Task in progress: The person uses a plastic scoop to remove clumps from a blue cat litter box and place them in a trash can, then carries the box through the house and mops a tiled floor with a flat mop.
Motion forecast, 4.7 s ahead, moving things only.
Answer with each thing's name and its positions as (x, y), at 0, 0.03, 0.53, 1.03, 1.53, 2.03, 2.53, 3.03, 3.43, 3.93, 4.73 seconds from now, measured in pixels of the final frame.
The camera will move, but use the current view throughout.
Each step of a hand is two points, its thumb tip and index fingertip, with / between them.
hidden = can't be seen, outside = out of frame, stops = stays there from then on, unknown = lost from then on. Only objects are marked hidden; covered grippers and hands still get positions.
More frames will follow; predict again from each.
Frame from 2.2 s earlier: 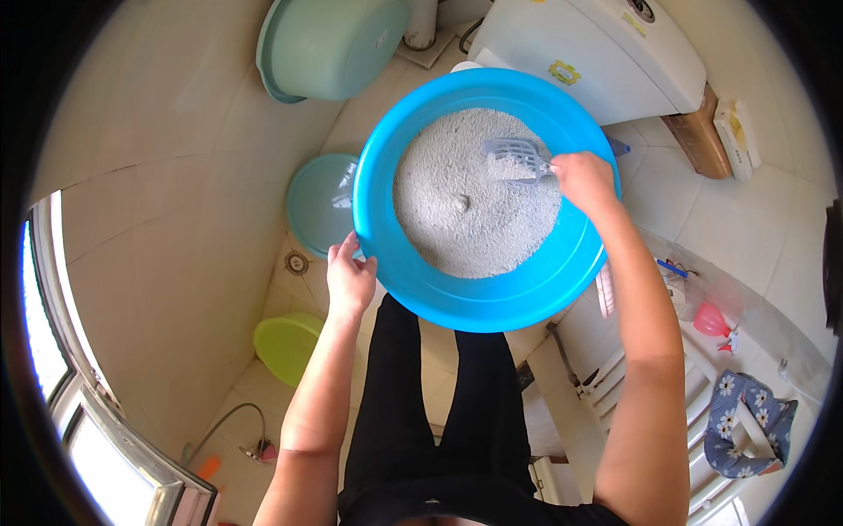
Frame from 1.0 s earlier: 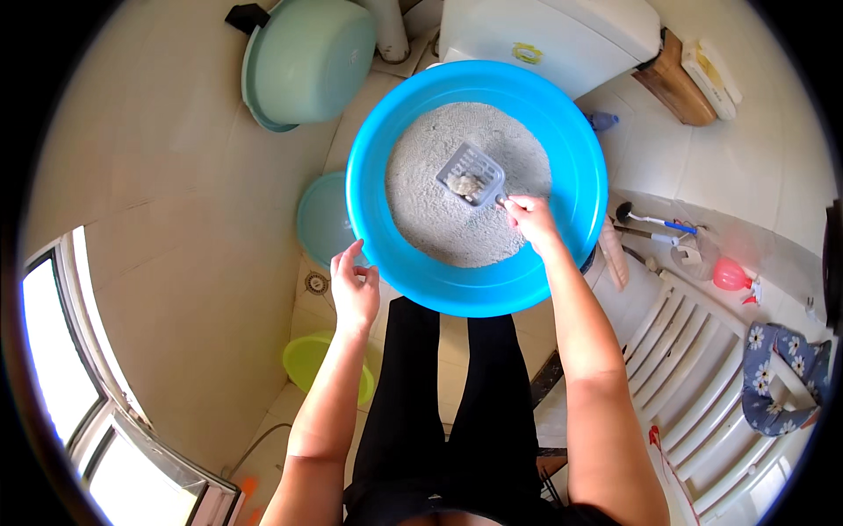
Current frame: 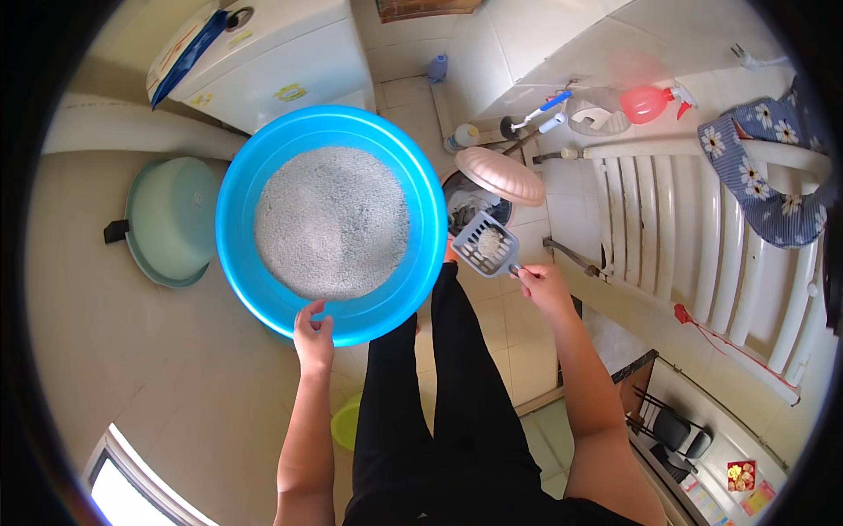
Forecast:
gray slotted litter scoop: (489, 247) (492, 247) (499, 226) (392, 204) (270, 222) (299, 179) (311, 199) (324, 215) (360, 210) (350, 255) (386, 261)
left hand: (327, 319)/(322, 304) (329, 318)/(323, 303) (322, 319)/(316, 305) (314, 322)/(310, 314) (302, 326)/(275, 320) (301, 323)/(276, 318) (300, 326)/(274, 319) (302, 327)/(275, 318) (303, 326)/(280, 319) unknown
right hand: (516, 269)/(511, 277) (520, 270)/(515, 277) (508, 234)/(504, 244) (434, 207)/(440, 210) (286, 206)/(292, 206) (317, 157)/(322, 157) (314, 186)/(316, 181) (349, 206)/(355, 212) (384, 195)/(392, 196) (354, 257)/(362, 258) (401, 255)/(415, 261)

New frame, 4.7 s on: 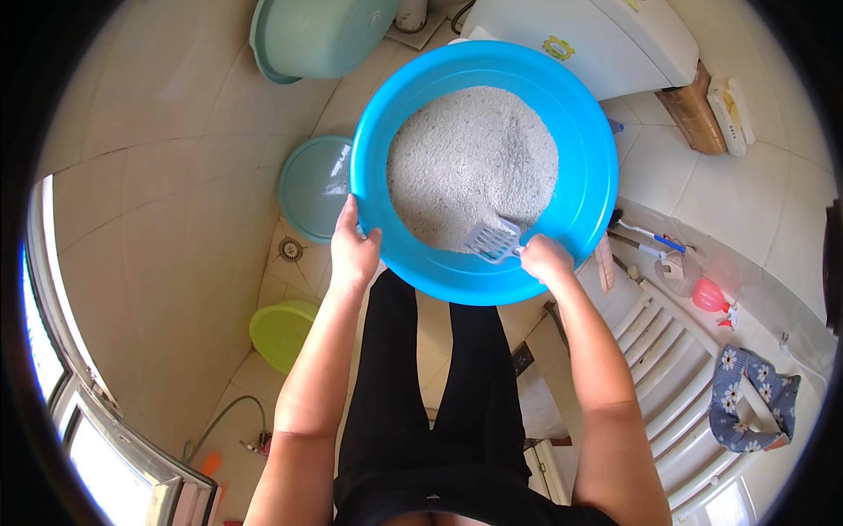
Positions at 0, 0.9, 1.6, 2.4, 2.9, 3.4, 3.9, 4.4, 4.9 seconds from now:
blue plastic litter basin: (483, 172) (483, 172) (486, 173) (485, 172) (485, 171) (484, 172) (485, 174) (465, 178) (461, 229)
gray slotted litter scoop: (495, 239) (463, 209) (409, 206) (476, 202) (468, 103) (487, 151) (533, 158) (545, 136) (548, 172)
right hand: (515, 248)/(518, 261) (487, 232)/(482, 246) (407, 222)/(403, 222) (490, 233)/(484, 242) (504, 105)/(505, 107) (530, 164)/(527, 159) (573, 182)/(571, 176) (577, 164)/(579, 165) (580, 205)/(582, 207)

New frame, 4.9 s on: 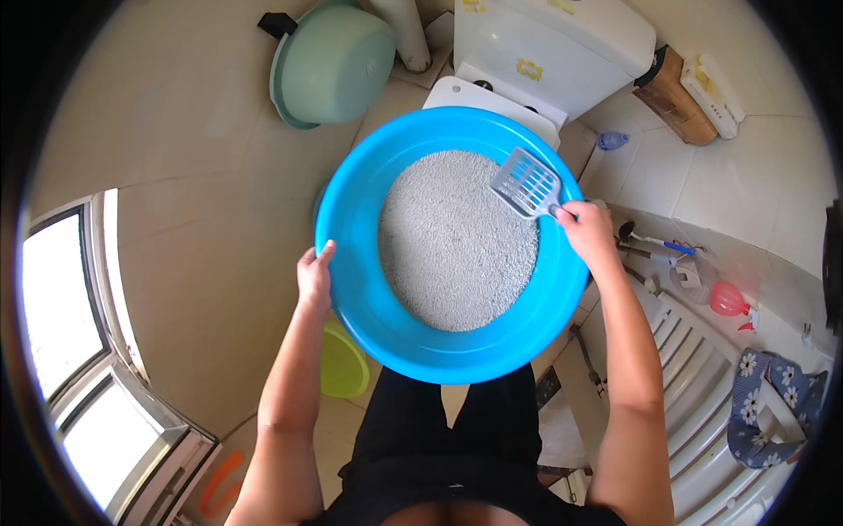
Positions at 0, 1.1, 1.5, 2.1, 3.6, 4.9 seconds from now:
blue plastic litter basin: (453, 245) (474, 260) (492, 262) (470, 222) (474, 196) (473, 197)
gray slotted litter scoop: (528, 185) (555, 202) (590, 207) (572, 165) (515, 231) (471, 178)
left hand: (335, 239)/(343, 246) (339, 235)/(357, 238) (360, 233)/(375, 240) (343, 194)/(356, 202) (354, 175)/(368, 183) (352, 182)/(364, 193)
right hand: (562, 213)/(566, 216) (578, 231)/(581, 236) (610, 243)/(609, 247) (592, 200)/(590, 211) (546, 246)/(554, 247) (492, 208)/(490, 216)

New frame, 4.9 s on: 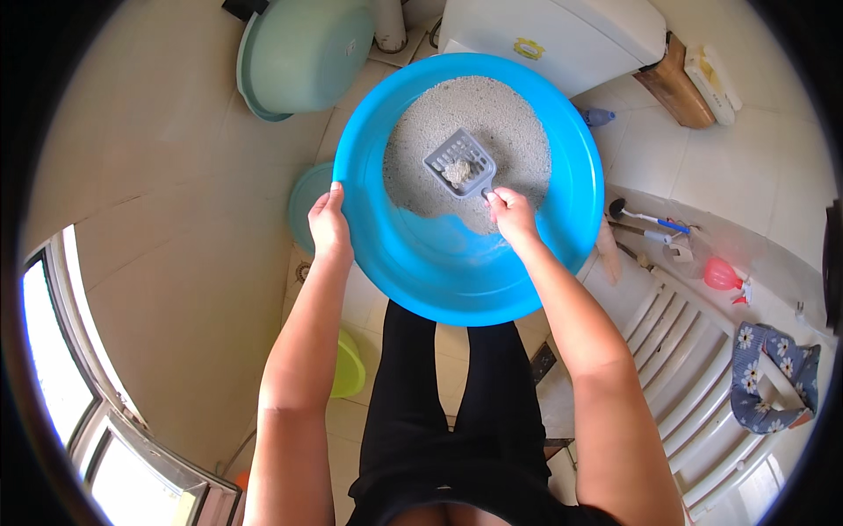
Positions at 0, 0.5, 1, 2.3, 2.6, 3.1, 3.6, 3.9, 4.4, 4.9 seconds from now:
blue plastic litter basin: (468, 187) (458, 188) (454, 186) (461, 187) (459, 188) (462, 184) (465, 177) (465, 170) (462, 170) (455, 168)
gray slotted litter scoop: (462, 166) (503, 202) (559, 255) (562, 211) (508, 122) (522, 123) (532, 115) (538, 114) (532, 124) (513, 121)
gray litter clump: (458, 171) (497, 209) (551, 259) hidden hidden hidden hidden hidden hidden hidden
left hand: (334, 182)/(347, 193) (331, 193)/(333, 198) (334, 198)/(325, 185) (331, 186)/(315, 170) (333, 198)/(338, 212) (325, 214)/(336, 230) (328, 202)/(338, 219) (320, 196)/(332, 214) (324, 198)/(336, 213) (320, 194)/(333, 202)
right hand: (487, 196)/(485, 205) (518, 239)/(516, 246) (560, 294)/(550, 303) (580, 252)/(576, 255) (552, 131)/(552, 129) (571, 140)/(573, 137) (584, 138)/(584, 132) (595, 142)/(596, 136) (595, 158)/(596, 150) (581, 147)/(582, 139)

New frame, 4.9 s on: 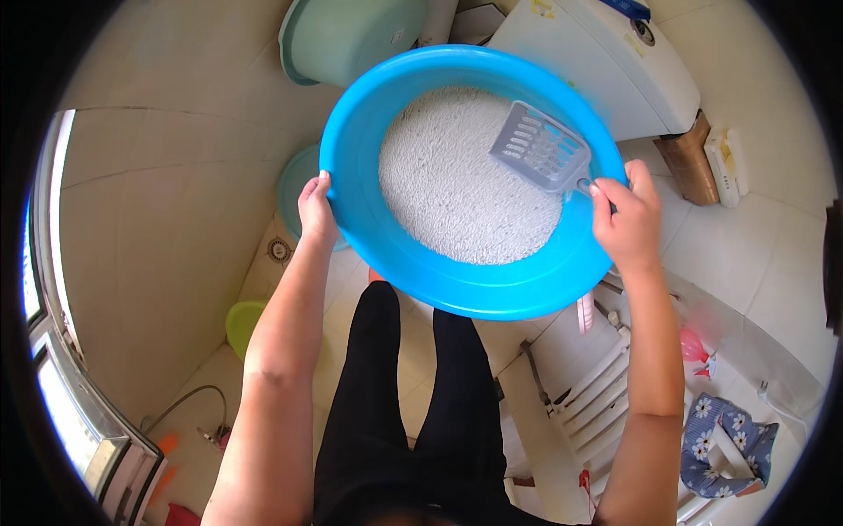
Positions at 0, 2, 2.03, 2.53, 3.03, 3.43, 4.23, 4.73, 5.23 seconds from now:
blue plastic litter basin: (472, 180) (460, 183) (462, 183) (474, 180) (468, 176) (466, 174) (455, 177) stops
gray slotted litter scoop: (543, 150) (549, 156) (551, 154) (556, 157) (511, 123) (487, 143) (418, 176) (459, 166) (503, 149)
left hand: (325, 169)/(335, 181) (327, 173)/(313, 209) (329, 172)/(318, 206) (343, 155)/(338, 189) (339, 144)/(347, 163) (341, 147)/(340, 175) (326, 156)/(329, 177) (322, 160)/(327, 177) (323, 159)/(316, 185)
right hand: (600, 191)/(604, 184) (574, 189)/(578, 187) (575, 187)/(578, 185) (586, 192)/(584, 192) (543, 136)/(542, 140) (506, 145)/(509, 144) (447, 185)/(450, 190) (500, 183)/(503, 188) (545, 166)/(547, 169)

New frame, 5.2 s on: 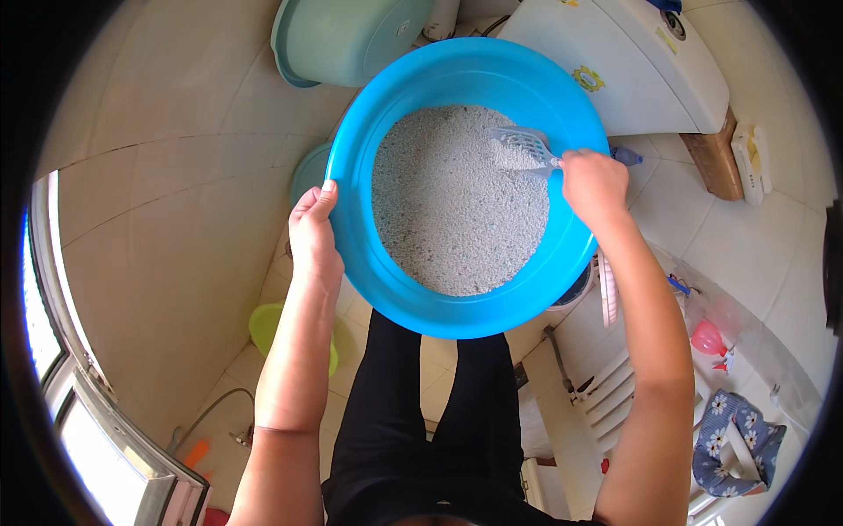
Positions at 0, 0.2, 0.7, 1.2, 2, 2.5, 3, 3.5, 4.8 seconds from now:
gray slotted litter scoop: (524, 150) (548, 154) (522, 196) (466, 200) (512, 177) (552, 215) (512, 213) (510, 255) (474, 262)
left hand: (332, 179)/(328, 209) (332, 178)/(329, 207) (331, 175)/(335, 197) (328, 178)/(335, 195) (334, 183)/(341, 200) (346, 193)/(358, 202) (347, 193)/(357, 202) (350, 192)/(361, 201) (345, 192)/(357, 195)
right hand: (570, 168)/(571, 170) (576, 166)/(578, 167) (536, 196)/(537, 198) (477, 207)/(476, 207) (558, 202)/(561, 199) (567, 226)/(571, 228) (549, 225)/(549, 226) (516, 262)/(520, 266) (489, 271)/(482, 278)

